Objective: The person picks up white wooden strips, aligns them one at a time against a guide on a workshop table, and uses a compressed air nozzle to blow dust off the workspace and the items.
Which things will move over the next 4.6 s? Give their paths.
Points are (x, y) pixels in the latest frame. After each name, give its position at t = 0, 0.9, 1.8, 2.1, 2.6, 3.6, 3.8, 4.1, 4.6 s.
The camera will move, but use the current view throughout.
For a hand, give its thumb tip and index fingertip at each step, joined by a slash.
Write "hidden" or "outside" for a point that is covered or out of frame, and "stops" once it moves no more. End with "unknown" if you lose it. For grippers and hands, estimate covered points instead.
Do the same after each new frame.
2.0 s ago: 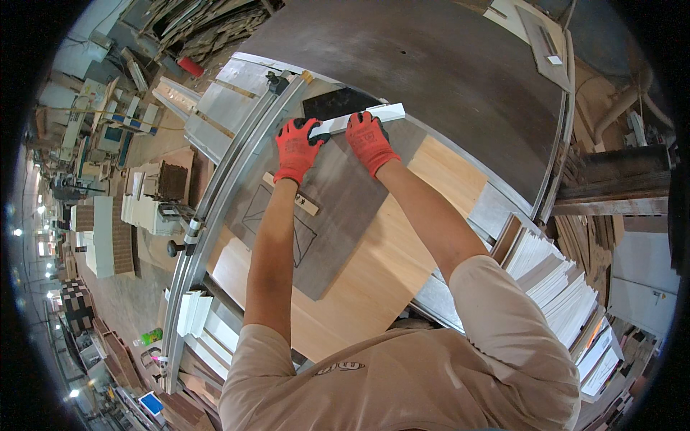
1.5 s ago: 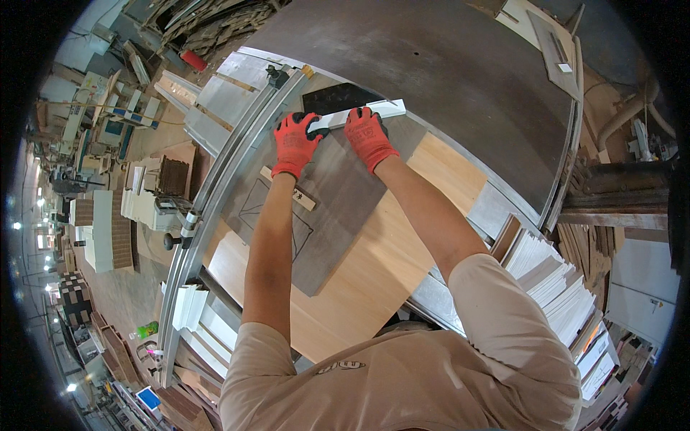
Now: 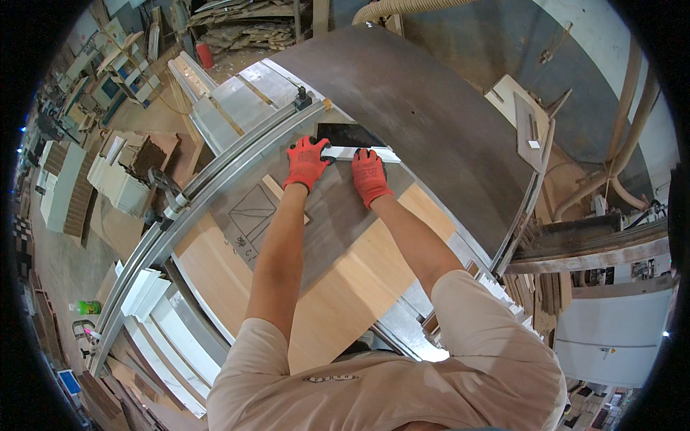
bundle of white wooden strips: (359, 154) (352, 154) (364, 191) (285, 281) (236, 330) (155, 298) (150, 289) (150, 291) (152, 285)
left hand: (328, 163)/(326, 144) (333, 162)/(328, 142) (375, 186)/(363, 186) (296, 273)/(283, 274) (244, 321)/(237, 325) (157, 295)/(157, 298) (150, 290)/(149, 298) (149, 290)/(149, 300) (150, 279)/(151, 297)
right hand: (359, 166)/(359, 155) (383, 165)/(388, 146) (408, 220)/(414, 214) (344, 287)/(346, 277) (294, 313)/(298, 310) (344, 312)/(343, 307) (346, 307)/(345, 302) (346, 307)/(345, 298) (348, 306)/(347, 296)

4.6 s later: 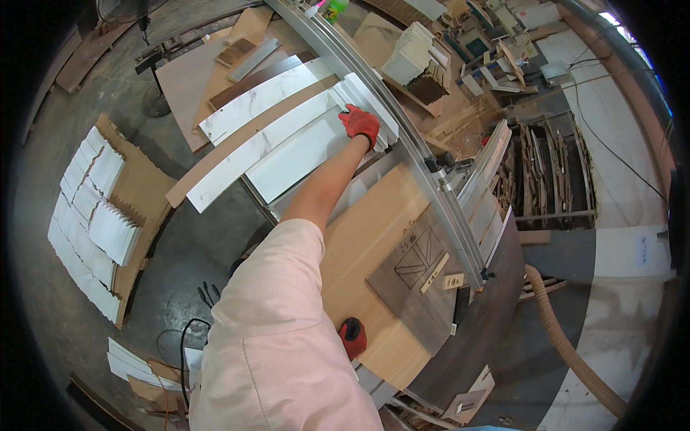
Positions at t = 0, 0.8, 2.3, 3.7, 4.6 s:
bundle of white wooden strips: (363, 116) (373, 127) hidden hidden hidden
left hand: (368, 116)/(344, 106) (368, 197)/(358, 174) (323, 384)/(335, 379) (326, 382)/(329, 379) (345, 383)/(345, 380)
right hand: (346, 323)/(354, 321) (334, 325)/(345, 321) (314, 389)/(323, 389) (312, 392)/(323, 393) (356, 412)/(358, 405)

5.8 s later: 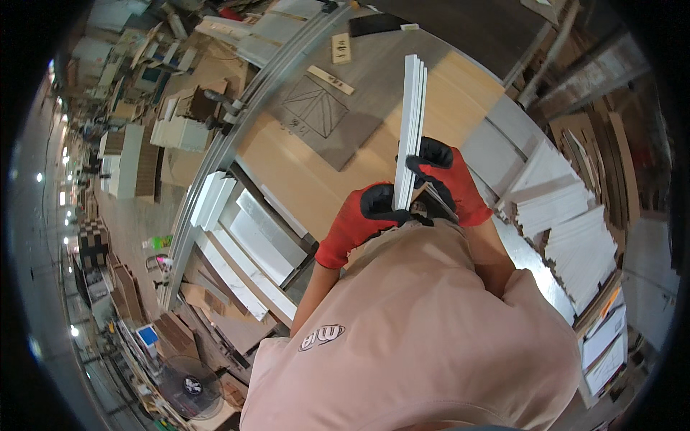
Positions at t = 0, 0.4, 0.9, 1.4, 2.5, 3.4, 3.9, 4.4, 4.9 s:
bundle of white wooden strips: (411, 131) (391, 129) (392, 136) (392, 139) (391, 141) (409, 139) (425, 128) (400, 135) (397, 144)
left hand: (402, 215)/(399, 196) (396, 176)/(381, 143) (400, 158)/(390, 132) (404, 165)/(392, 136) (404, 169)/(394, 138) (402, 170)/(390, 145) (375, 166)/(362, 142) (327, 158)/(312, 148) (313, 157)/(298, 158)
right hand: (413, 161)/(407, 147) (382, 151)/(383, 121) (388, 159)/(385, 129) (395, 152)/(381, 123) (394, 152)/(383, 125) (428, 140)/(415, 107) (475, 122)/(462, 78) (469, 131)/(454, 106) (471, 138)/(450, 105)

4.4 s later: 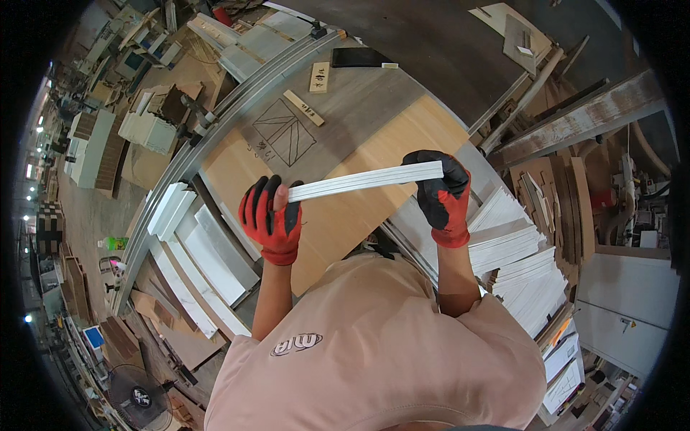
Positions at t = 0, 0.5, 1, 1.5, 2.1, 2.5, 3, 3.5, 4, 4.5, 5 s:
bundle of white wooden strips: (367, 179) (363, 189) (366, 148) (389, 76) (370, 75) (377, 76) stops
left hand: (293, 190)/(281, 180) (280, 189)/(269, 191) (327, 177)/(321, 151) (342, 88)/(335, 64) (339, 83)/(338, 70) (344, 84)/(347, 69) (341, 85)/(345, 71) (344, 85)/(343, 65) stops
right hand: (432, 183)/(421, 157) (434, 191)/(418, 157) (420, 139)/(417, 129) (425, 77)/(430, 77) (411, 76)/(419, 81) (409, 80)/(418, 85) (362, 80)/(360, 72) stops

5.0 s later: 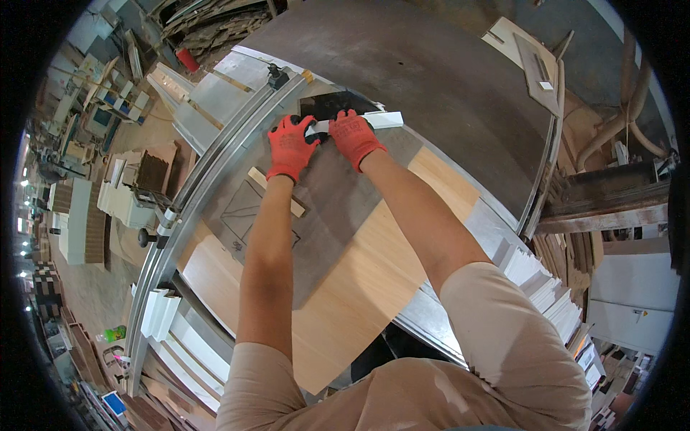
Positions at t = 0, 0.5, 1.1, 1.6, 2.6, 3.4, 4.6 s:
bundle of white wooden strips: (354, 123) (354, 123) (358, 120) (358, 121) (358, 126) (235, 258) (163, 306)
left hand: (316, 142)/(311, 120) (316, 141)/(312, 120) (320, 138)/(314, 115) (321, 140)/(314, 116) (347, 149)/(346, 147) (234, 260)/(230, 255) (162, 309)/(166, 313)
right hand: (336, 130)/(337, 125) (337, 130)/(337, 126) (339, 126)/(339, 121) (341, 131)/(340, 120) (406, 128)/(410, 106) (358, 247)/(359, 227) (342, 259)/(339, 243)

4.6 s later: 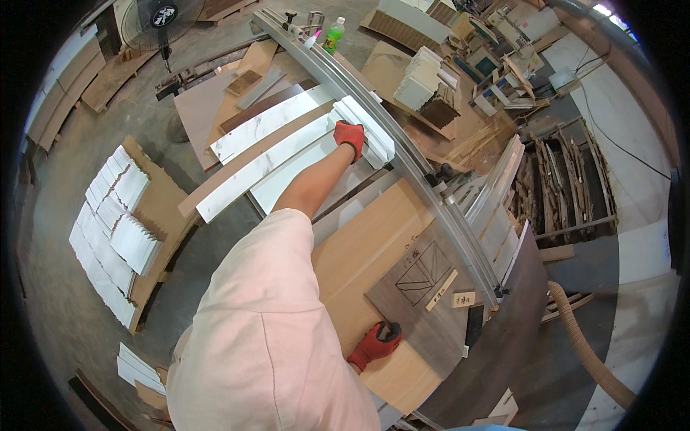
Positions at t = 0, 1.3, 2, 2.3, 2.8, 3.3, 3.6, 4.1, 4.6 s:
bundle of white wooden strips: (361, 129) (371, 139) hidden hidden hidden hidden hidden hidden hidden
bundle of white wooden strips: hidden hidden outside outside outside outside outside (411, 377) (409, 376)
left hand: (360, 128)/(351, 127) (373, 142)/(364, 140) (342, 382)/(357, 386) (319, 407)/(332, 425) (326, 415)/(335, 427) (337, 419)/(350, 420) (355, 391)/(369, 395) (375, 364)/(392, 361) (369, 361)/(389, 355)
right hand: (381, 325)/(395, 326) (378, 325)/(394, 326) (321, 393)/(323, 392) (299, 397)/(299, 395) (300, 401)/(300, 400) (329, 430)/(330, 430) outside (392, 374)/(414, 372) (387, 374)/(406, 369)

